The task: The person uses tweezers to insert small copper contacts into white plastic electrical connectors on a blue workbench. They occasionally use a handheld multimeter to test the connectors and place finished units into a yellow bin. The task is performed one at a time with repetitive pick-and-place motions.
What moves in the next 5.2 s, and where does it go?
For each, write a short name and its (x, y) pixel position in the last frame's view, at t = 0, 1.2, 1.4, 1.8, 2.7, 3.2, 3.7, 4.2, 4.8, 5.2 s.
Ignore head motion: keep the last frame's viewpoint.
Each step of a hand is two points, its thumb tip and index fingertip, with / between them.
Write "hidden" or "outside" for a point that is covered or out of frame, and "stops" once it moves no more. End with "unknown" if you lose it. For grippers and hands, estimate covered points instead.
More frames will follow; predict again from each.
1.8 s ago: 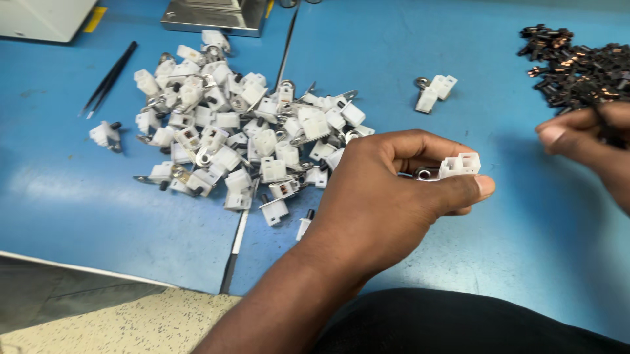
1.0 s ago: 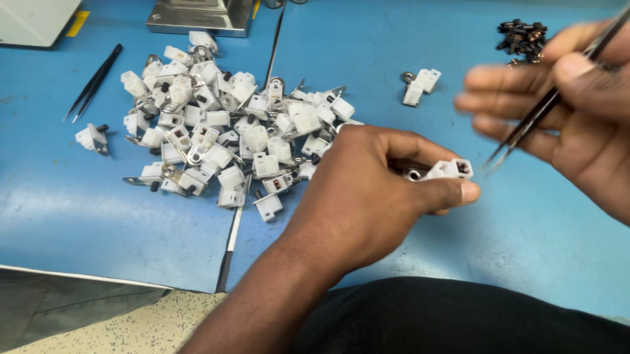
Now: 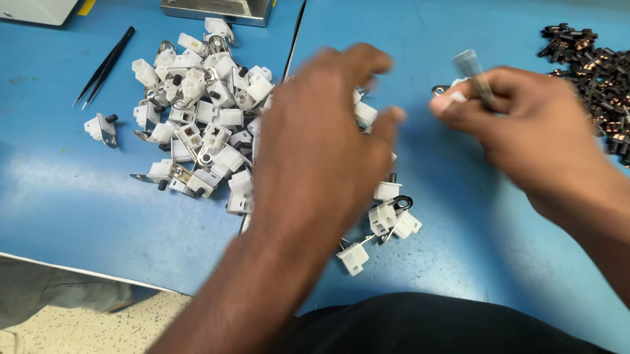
black tweezers: (478, 83) (584, 122) (620, 110) outside outside (607, 127) (607, 116) outside (586, 154) (624, 108)
white connector with metal tab: (455, 98) (472, 193) (476, 192) (490, 196) (500, 254) (477, 206) (484, 197) (382, 176) hidden hidden
white connector with metal tab: (451, 87) (451, 87) (451, 87) (451, 87) (451, 87) (451, 87) (451, 87) (451, 87) (479, 92) (509, 156)
small black contact: hidden hidden (543, 131) (505, 156) (505, 222) (476, 195) hidden hidden hidden hidden
left hand: (402, 122)/(385, 70) (493, 209)/(471, 195) (506, 208)/(481, 193) (522, 214)/(487, 191) (527, 272)/(489, 249) (517, 217)/(485, 197) (507, 220)/(473, 221) (406, 193)/(389, 184) (475, 106)/(462, 85) (532, 171)/(496, 164)
right hand: (432, 107)/(446, 106) (540, 138)/(558, 126) (539, 126)/(537, 124) (521, 163)/(515, 150) outside (561, 87)/(506, 82) (570, 95)/(526, 84) (597, 101)/(606, 101) (552, 161)/(561, 155) (565, 125)/(547, 116)

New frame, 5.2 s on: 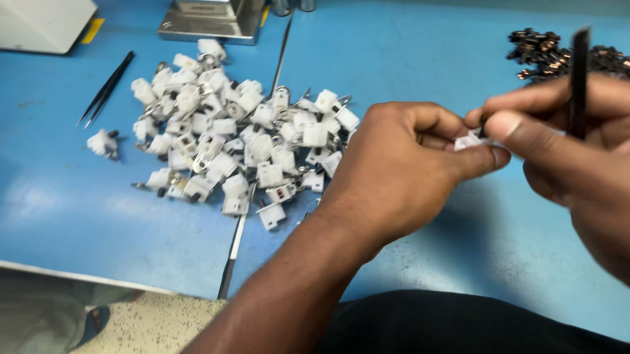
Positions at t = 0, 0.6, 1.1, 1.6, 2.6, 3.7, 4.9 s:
black tweezers: (578, 98) (580, 114) (561, 97) (507, 199) (379, 148) (388, 90) (517, 171)
white connector with metal tab: (470, 143) (457, 162) (450, 168) (426, 189) hidden hidden hidden
pile of white connectors: (239, 133) (239, 133) (239, 133) (239, 133) (253, 130) (181, 93) (181, 93)
small black contact: (483, 126) (474, 157) hidden hidden hidden hidden hidden
left hand: (501, 159)/(471, 156) (484, 180)/(462, 169) (495, 180)/(472, 166) (448, 194)/(429, 160) (344, 205)/(343, 205) (402, 217)/(375, 167) (341, 191)/(349, 179)
right hand: (529, 117)/(513, 110) (628, 65)/(570, 53) (529, 103)/(474, 97) (486, 177)/(472, 179) (355, 128)/(350, 119) (362, 62)/(358, 62) (528, 184)/(511, 180)

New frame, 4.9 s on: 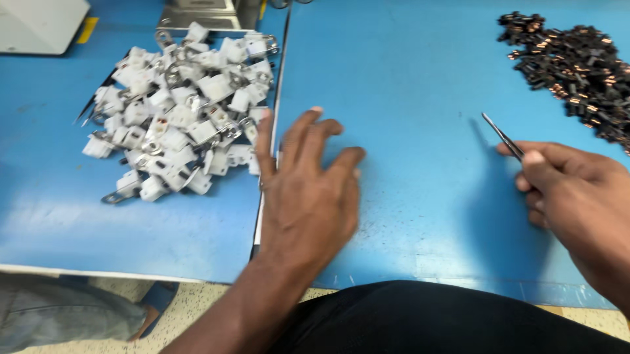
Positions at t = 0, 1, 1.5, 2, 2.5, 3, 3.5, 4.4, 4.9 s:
black tweezers: (512, 148) (571, 169) (559, 101) (548, 64) (530, 114) (560, 196) (593, 164) (609, 189) hidden
handful of black and copper contacts: hidden hidden hidden hidden (512, 111) (485, 163) (480, 155) (507, 196) hidden
right hand: (523, 158)/(506, 157) (580, 201)/(580, 213) (563, 129)/(558, 141) (550, 83)/(548, 99) (528, 131)/(532, 140) (569, 228)/(583, 243) (588, 186)/(617, 198) (572, 273)/(571, 288) (414, 247)/(423, 234)

